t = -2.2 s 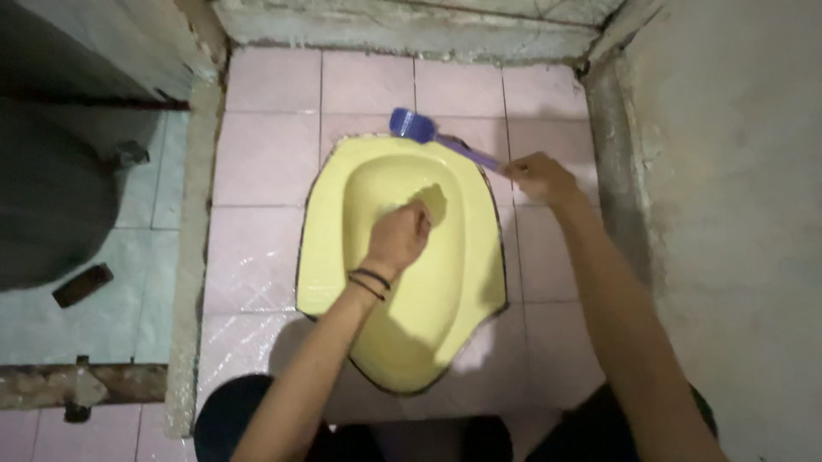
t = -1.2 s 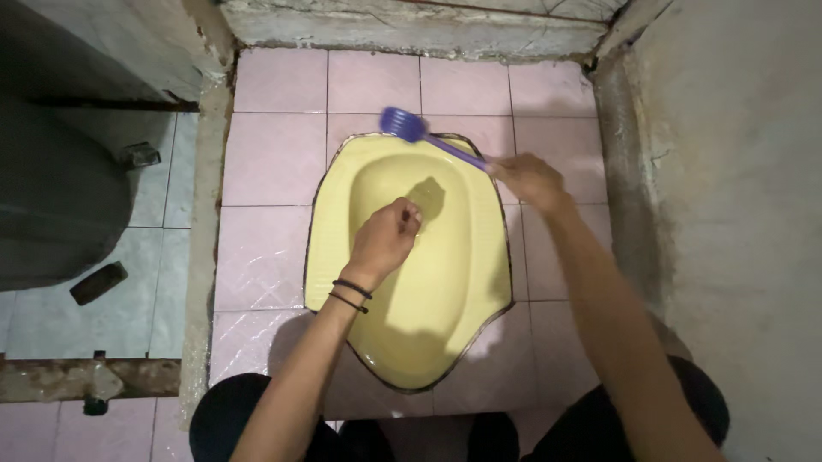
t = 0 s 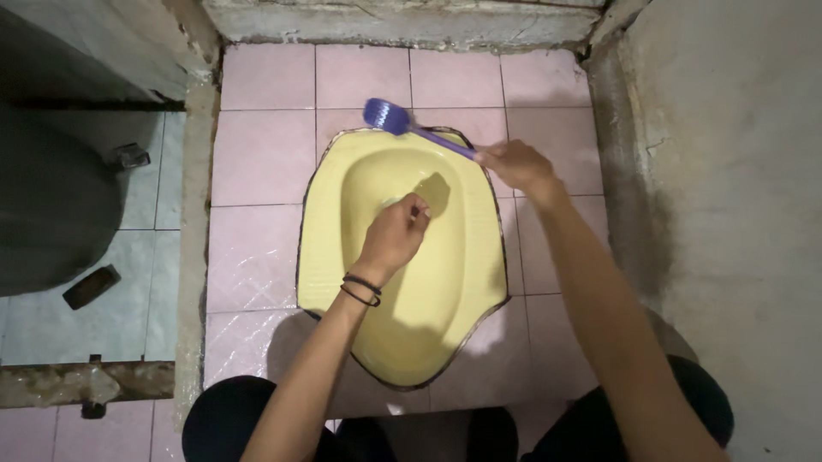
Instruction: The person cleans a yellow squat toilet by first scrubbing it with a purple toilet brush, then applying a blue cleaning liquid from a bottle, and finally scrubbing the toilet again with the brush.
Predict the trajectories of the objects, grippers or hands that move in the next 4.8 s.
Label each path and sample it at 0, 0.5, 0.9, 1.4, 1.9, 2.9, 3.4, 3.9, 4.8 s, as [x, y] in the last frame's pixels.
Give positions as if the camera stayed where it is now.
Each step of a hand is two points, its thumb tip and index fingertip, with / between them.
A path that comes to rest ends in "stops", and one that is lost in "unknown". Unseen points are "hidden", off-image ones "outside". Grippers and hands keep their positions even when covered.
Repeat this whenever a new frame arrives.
purple toilet brush: [423, 133] [459, 142] [515, 148] [477, 131] [398, 128] [484, 131] [345, 112] [196, 214] [244, 306]
left hand: [428, 213]/[424, 212] [411, 215]/[411, 213] [412, 209]/[409, 212] [409, 202]/[406, 204] [408, 197]/[405, 200] [374, 195]/[375, 198] [296, 199]/[295, 201] [164, 254]/[171, 257] outside
right hand: [481, 156]/[480, 153] [519, 168]/[530, 172] [580, 165]/[593, 171] [540, 146]/[549, 146] [463, 139]/[471, 138] [555, 153]/[558, 142] [403, 171]/[408, 174] [207, 260]/[222, 270] outside

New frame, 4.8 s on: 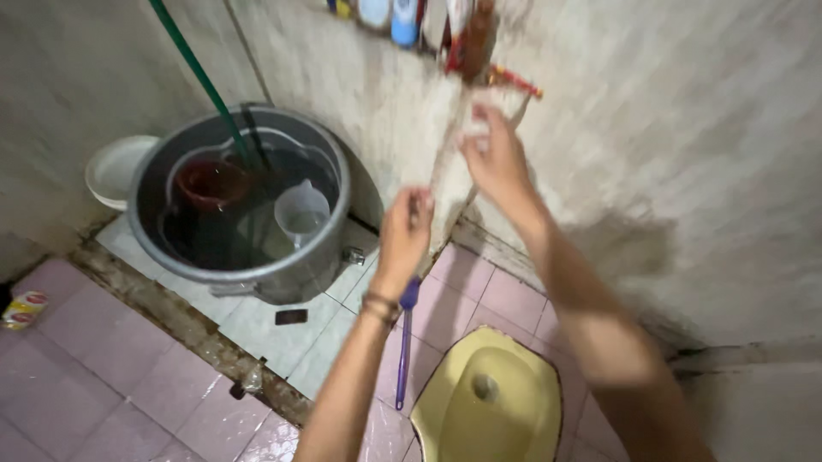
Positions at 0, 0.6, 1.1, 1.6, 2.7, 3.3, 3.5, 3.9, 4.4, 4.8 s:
blue cleaner bottle: [405, 21] [458, 76] [459, 97] [448, 108] outside outside outside outside outside outside
orange bottle cap: hidden [464, 48] [467, 64] [446, 63] outside outside outside outside outside outside
left hand: [429, 200]/[426, 196] [456, 92]/[450, 67] [465, 69]/[469, 55] [453, 79]/[449, 45] outside outside outside outside outside outside
right hand: [465, 137]/[477, 104] outside outside outside outside outside outside outside outside outside

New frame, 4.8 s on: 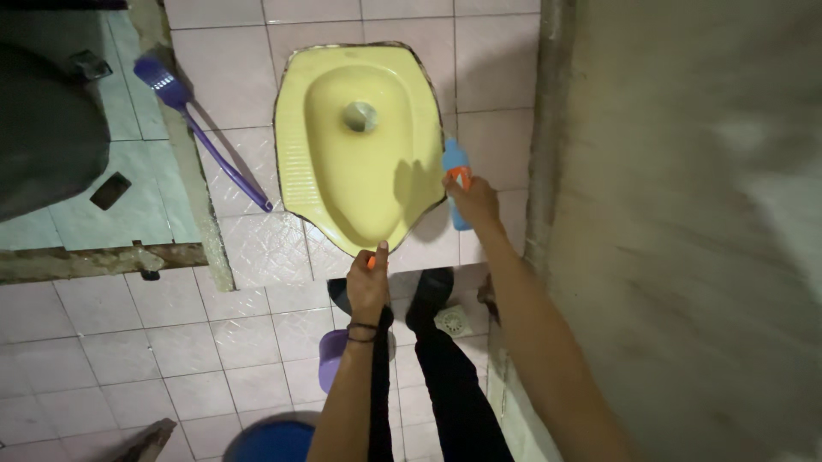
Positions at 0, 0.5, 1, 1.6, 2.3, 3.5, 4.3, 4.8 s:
blue cleaner bottle: [459, 180] [448, 126] [439, 89] [364, 96] [317, 129] [373, 277] [431, 314] [454, 293]
orange bottle cap: [371, 262] [349, 255] [314, 262] [288, 266] [266, 282] [299, 333] [346, 341] [354, 334]
left hand: [383, 243]/[380, 262] [357, 234]/[357, 252] [319, 240]/[328, 260] [290, 245]/[304, 265] [262, 263]/[283, 279] [296, 315]/[313, 327] [350, 324]/[357, 338] [359, 319]/[366, 331]
right hand: [444, 179]/[459, 191] [434, 127]/[454, 135] [423, 92]/[446, 103] [347, 104]/[374, 109] [302, 143]/[335, 135] [360, 287]/[384, 274] [416, 319]/[441, 314] [439, 296]/[464, 298]

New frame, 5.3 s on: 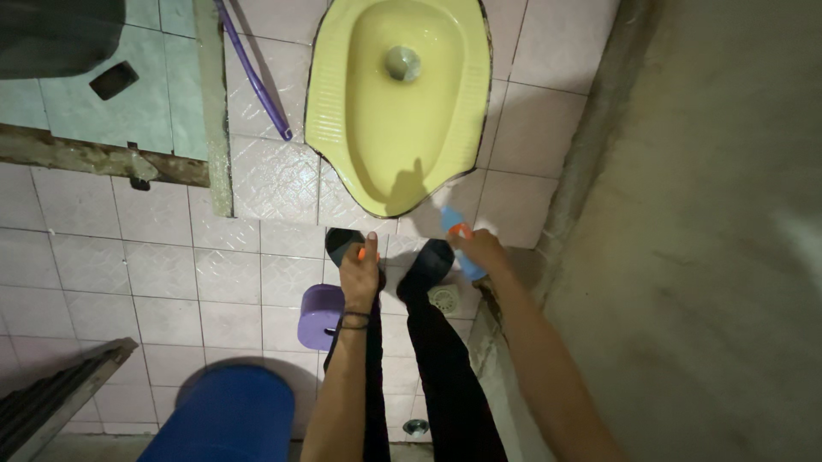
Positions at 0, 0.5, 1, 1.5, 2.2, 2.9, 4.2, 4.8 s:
blue cleaner bottle: [461, 239] [474, 236] [496, 202] [498, 204] [514, 139] [426, 197] outside outside
orange bottle cap: [362, 254] [380, 241] [393, 225] [402, 216] [402, 203] [379, 178] outside hidden
left hand: [372, 235]/[373, 254] [392, 225]/[388, 243] [410, 215]/[397, 221] [417, 213]/[404, 208] [414, 201]/[402, 192] [384, 189]/[375, 154] unknown
right hand: [448, 237]/[468, 248] [463, 234]/[475, 244] [485, 198]/[499, 216] [487, 199]/[494, 213] [504, 135]/[510, 154] [412, 223]/[424, 183] outside outside

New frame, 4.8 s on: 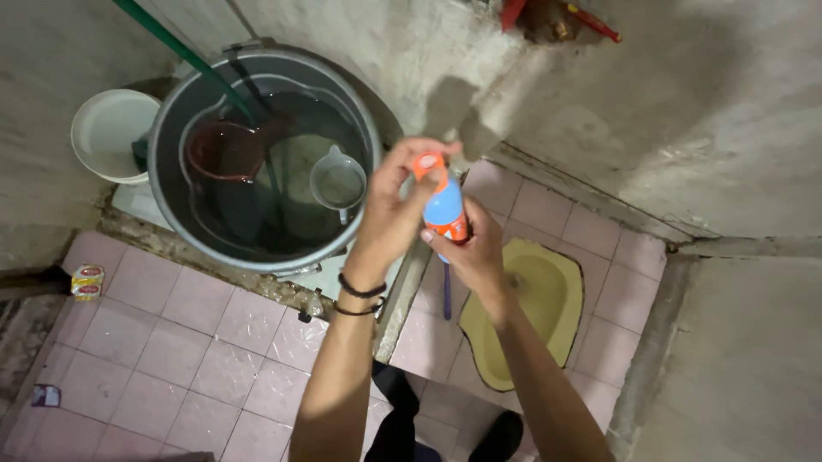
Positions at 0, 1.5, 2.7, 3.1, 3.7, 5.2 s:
purple toilet brush: [447, 285] [447, 285] [447, 285] [449, 187] [414, 224] [573, 283]
blue cleaner bottle: [446, 213] outside hidden hidden hidden hidden
left hand: [452, 174]/[444, 150] [450, 2]/outside [414, 180]/[417, 154] [412, 314]/[408, 289] [404, 326]/[402, 305] [507, 334]/[508, 320]
right hand: [426, 231]/[441, 202] outside [472, 252]/[476, 247] [452, 228]/[467, 226] [430, 249]/[438, 251] [607, 306]/[599, 310]

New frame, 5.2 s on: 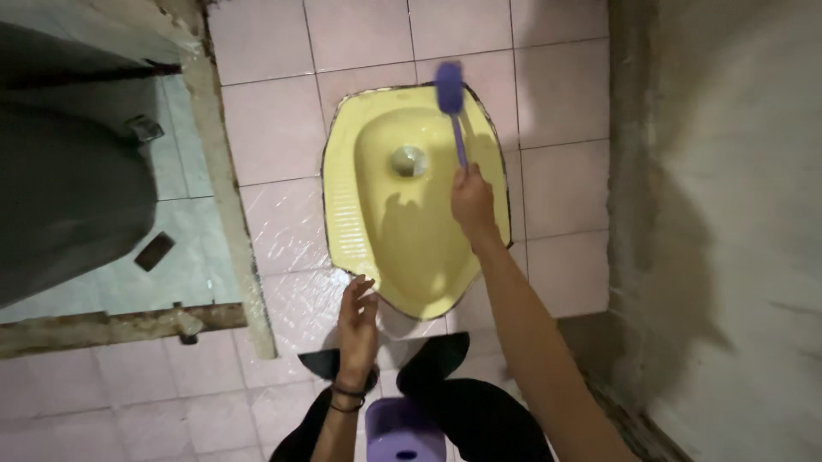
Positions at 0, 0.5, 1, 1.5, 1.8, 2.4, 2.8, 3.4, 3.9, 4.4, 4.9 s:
purple toilet brush: [457, 132] [497, 168] [504, 177] [493, 146] [506, 160] [511, 153] [512, 156] [535, 161] [522, 153] [547, 157] [530, 156]
left hand: [369, 298]/[361, 277] [412, 222]/[413, 209] [396, 234]/[399, 225] [445, 256]/[446, 254] [461, 268]/[460, 266] [475, 279]/[471, 279] [486, 285]/[480, 285] [505, 295]/[492, 295] [507, 228]/[516, 220] [488, 230]/[499, 212] [489, 238]/[497, 223]
right hand: [462, 167]/[461, 175] [519, 198]/[526, 203] [525, 203]/[535, 205] [517, 173]/[525, 182] [526, 188]/[532, 195] [528, 183]/[534, 190] [530, 182]/[537, 191] [553, 179]/[561, 187] [537, 166]/[545, 173] [553, 196]/[559, 201] [543, 193]/[548, 196]

